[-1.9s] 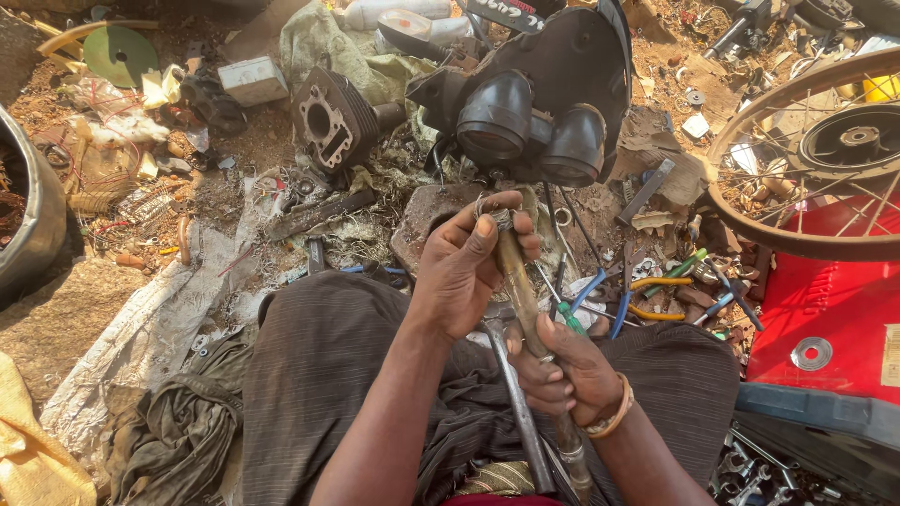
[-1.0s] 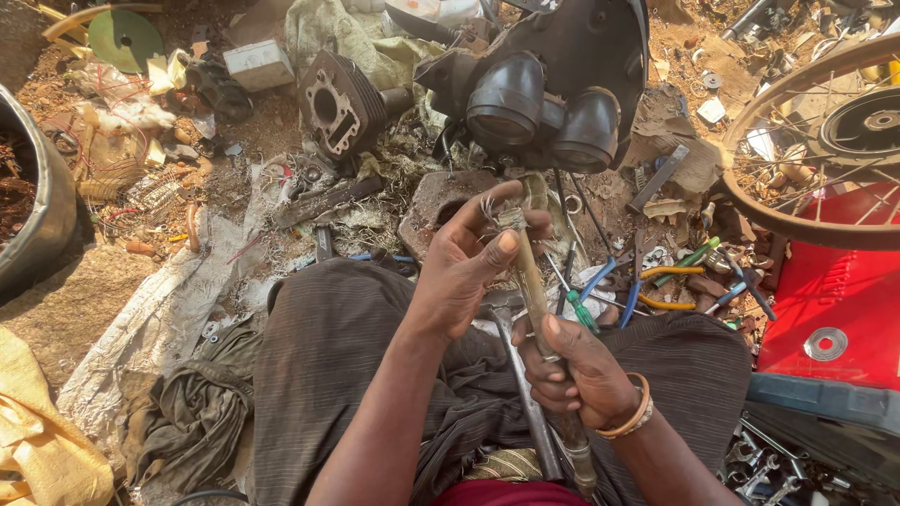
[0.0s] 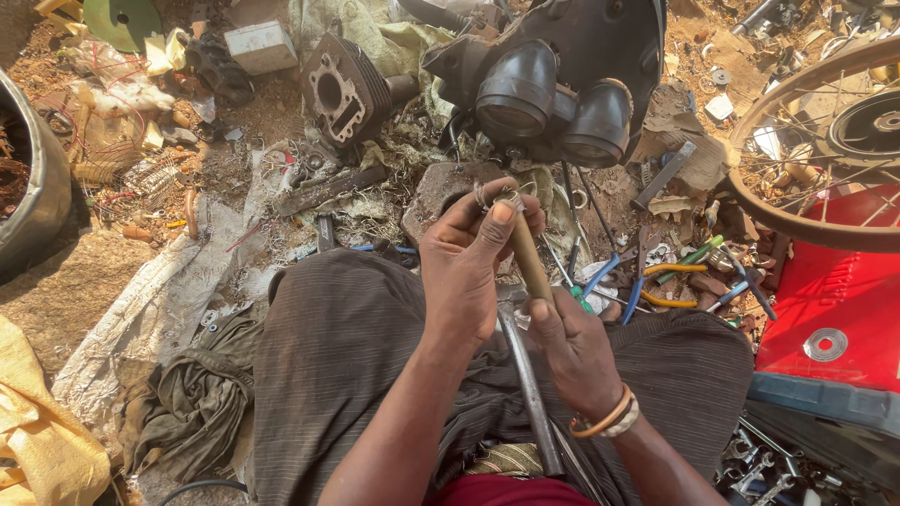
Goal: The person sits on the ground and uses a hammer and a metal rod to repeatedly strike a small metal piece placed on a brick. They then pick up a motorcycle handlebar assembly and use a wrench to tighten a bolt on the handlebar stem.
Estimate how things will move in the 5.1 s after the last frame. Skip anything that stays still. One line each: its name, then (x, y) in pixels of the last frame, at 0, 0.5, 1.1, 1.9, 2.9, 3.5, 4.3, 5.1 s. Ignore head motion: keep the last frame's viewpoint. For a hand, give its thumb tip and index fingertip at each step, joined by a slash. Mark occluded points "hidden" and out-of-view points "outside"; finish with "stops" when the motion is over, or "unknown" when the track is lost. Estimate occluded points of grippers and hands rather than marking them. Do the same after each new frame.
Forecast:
brass tube with fittings: (546, 306) (543, 280) (543, 270) (522, 306) (533, 347) (527, 350) (515, 353) (566, 301)
small coil of wire: (502, 201) (485, 196) (477, 188) (411, 232) hidden hidden hidden hidden
left hand: (505, 212)/(509, 186) (478, 205)/(480, 177) (456, 203)/(476, 168) (458, 197)/(444, 240) (459, 216)/(480, 262) (449, 205)/(436, 243) (416, 209)/(407, 242) unknown
right hand: (542, 306)/(526, 316) (528, 294)/(530, 307) (527, 293)/(523, 312) (515, 314)/(511, 310) (548, 343)/(507, 370) (540, 352)/(532, 388) (539, 338)/(563, 334) (577, 325)/(554, 332)

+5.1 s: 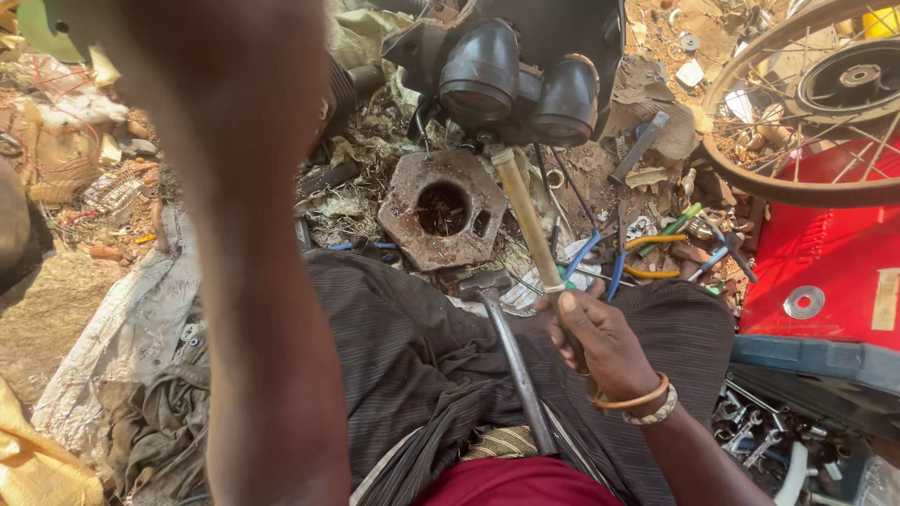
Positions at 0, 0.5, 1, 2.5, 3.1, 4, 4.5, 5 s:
brass tube with fittings: (551, 281) (504, 274) (512, 308) (446, 189) (449, 206) (464, 190) (461, 203) (445, 225)
blue-handled screwdriver: (562, 303) (562, 303) (562, 303) (562, 303) (558, 285) (553, 263) (577, 275) (505, 286)
right hand: (563, 305)/(542, 313) (538, 330)/(536, 285) (557, 343)/(554, 316) (555, 276)/(565, 259) (563, 305)/(567, 291) (552, 277)/(560, 253) (570, 292)/(584, 261) (505, 293)/(513, 276)

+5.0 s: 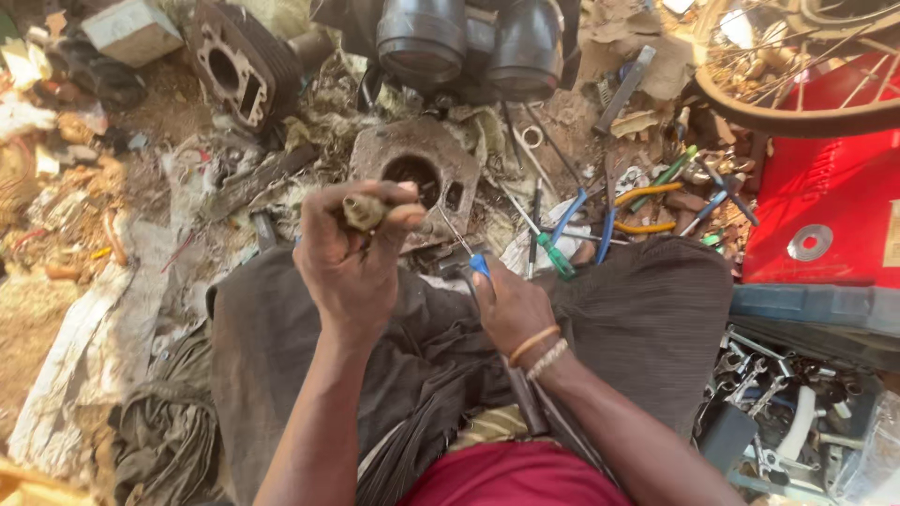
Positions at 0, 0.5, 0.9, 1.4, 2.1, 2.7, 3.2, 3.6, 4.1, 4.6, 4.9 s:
brass tube with fittings: (380, 215) (374, 216) (370, 234) (379, 240) (391, 229) (393, 209) (416, 220) (420, 216) (417, 194) (424, 228) (438, 182)
steel-handled hammer: (515, 377) (515, 377) (515, 377) (515, 377) (515, 377) (498, 338) (502, 340) (587, 221) (502, 205) (467, 255) (515, 335)
blue-handled screwdriver: (475, 261) (512, 235) (516, 260) (450, 248) (468, 252) (551, 222) stops
left hand: (413, 212)/(382, 192) (393, 237)/(364, 194) (375, 250)/(351, 216) (390, 259)/(363, 221) (391, 244)/(373, 205) (323, 199)/(308, 193) (350, 233)/(345, 222) (356, 227)/(353, 225) (361, 224)/(349, 221) (357, 229)/(355, 219) (361, 211)/(354, 211)
right hand: (473, 270)/(481, 250) (517, 271)/(526, 244) (516, 293)/(526, 266) (450, 266)/(462, 262) (467, 268)/(483, 265) (470, 325)/(496, 305) (485, 343)/(485, 330) (566, 306)/(578, 263) (500, 260)/(506, 260) (463, 284)/(478, 288) (505, 330)/(506, 331)

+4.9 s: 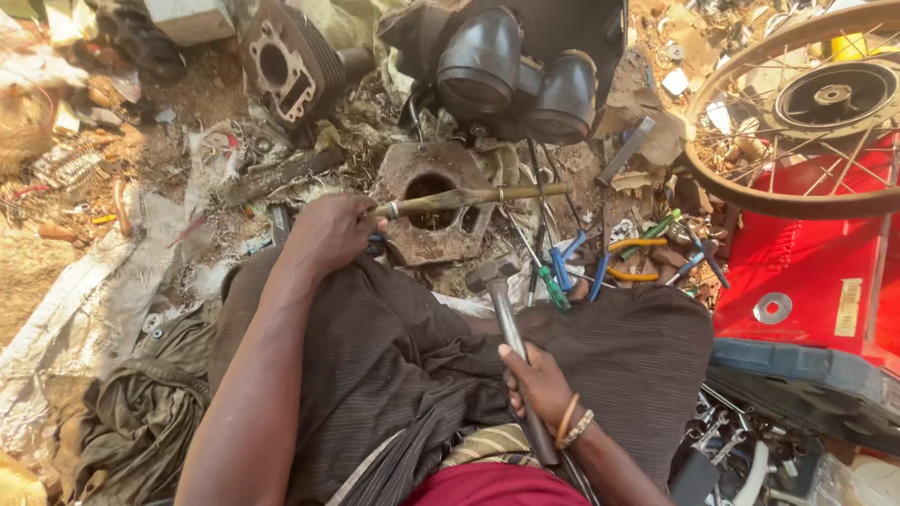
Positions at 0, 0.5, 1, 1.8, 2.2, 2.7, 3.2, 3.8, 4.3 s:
brass tube with fittings: (443, 201) (466, 280) (506, 269) outside outside stops
left hand: (382, 217)/(373, 217) (414, 329)/(384, 314) (486, 287)/(499, 308) outside unknown
right hand: (505, 346)/(502, 349) (568, 320)/(571, 292) (538, 290)/(501, 276) (576, 239)/(537, 242) (566, 238)/(532, 242) (596, 289)/(565, 287) (538, 296)/(513, 301) (526, 277)/(507, 284) (519, 270)/(502, 283)

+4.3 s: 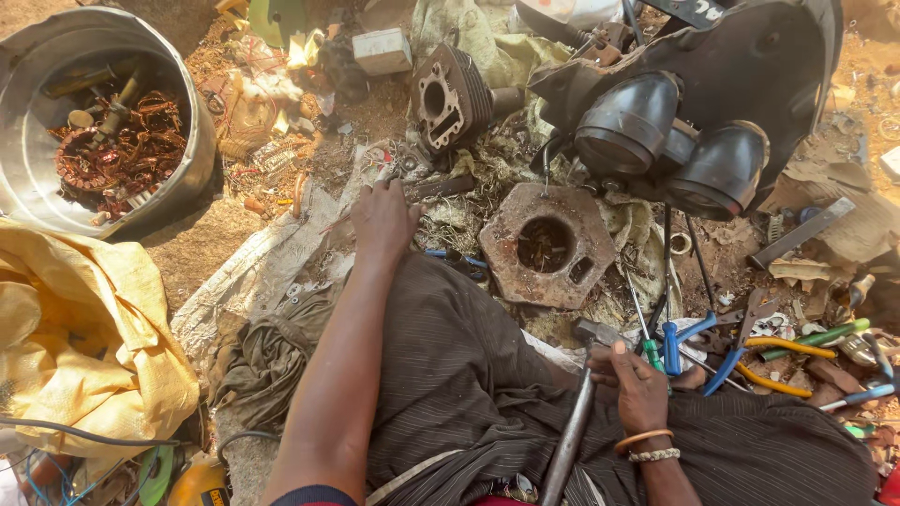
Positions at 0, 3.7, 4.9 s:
right hand: (619, 341)/(598, 349) outside outside

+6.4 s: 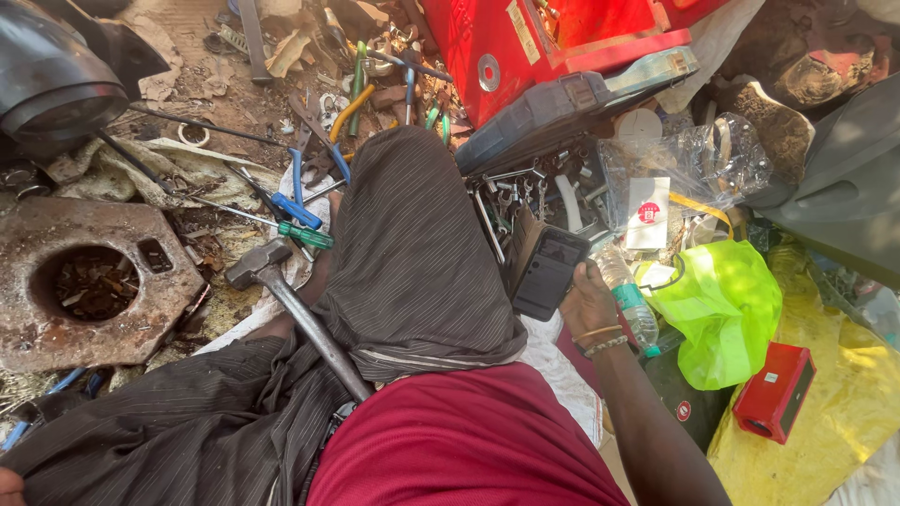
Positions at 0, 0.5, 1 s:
black phone in flip case: (547, 273) (518, 266) (525, 255)
right hand: (580, 264)/(570, 252) (556, 250)/(533, 245) (538, 245)/(532, 242)

